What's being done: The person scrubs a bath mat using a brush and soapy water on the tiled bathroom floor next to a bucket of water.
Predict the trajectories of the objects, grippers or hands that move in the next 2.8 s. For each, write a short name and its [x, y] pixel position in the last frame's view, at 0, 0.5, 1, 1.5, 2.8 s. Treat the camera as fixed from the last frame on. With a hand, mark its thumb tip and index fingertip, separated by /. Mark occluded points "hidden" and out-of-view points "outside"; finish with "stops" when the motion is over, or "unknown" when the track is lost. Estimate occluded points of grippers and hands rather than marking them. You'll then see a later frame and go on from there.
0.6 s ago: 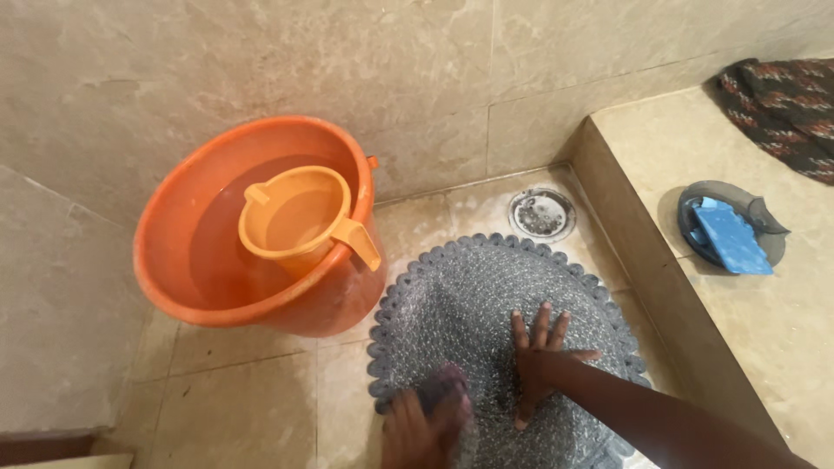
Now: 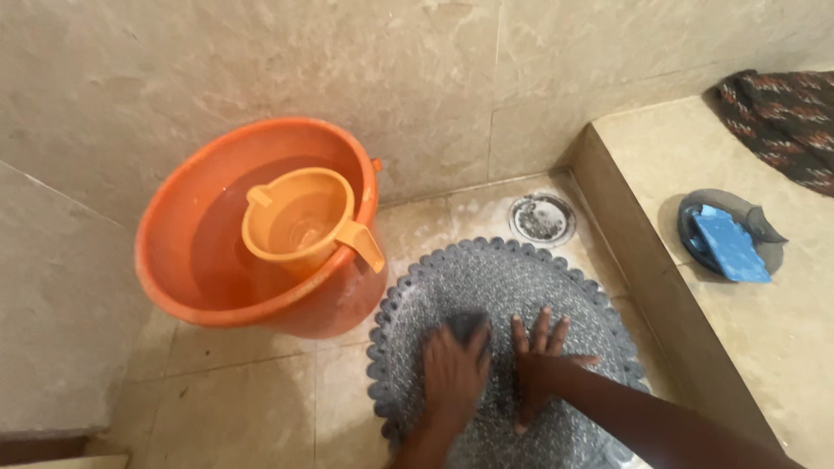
dark scrub brush with pink bristles: [465, 332] [501, 317] [442, 355] [444, 315] [449, 347]
left hand: [485, 357]/[479, 324] [521, 337]/[512, 309] [469, 390]/[462, 341] [469, 343]/[464, 309] [464, 378]/[460, 338]
right hand: [518, 433]/[518, 319] [516, 432]/[515, 335] [516, 437]/[524, 322] [526, 437]/[529, 324] [489, 430]/[523, 336]

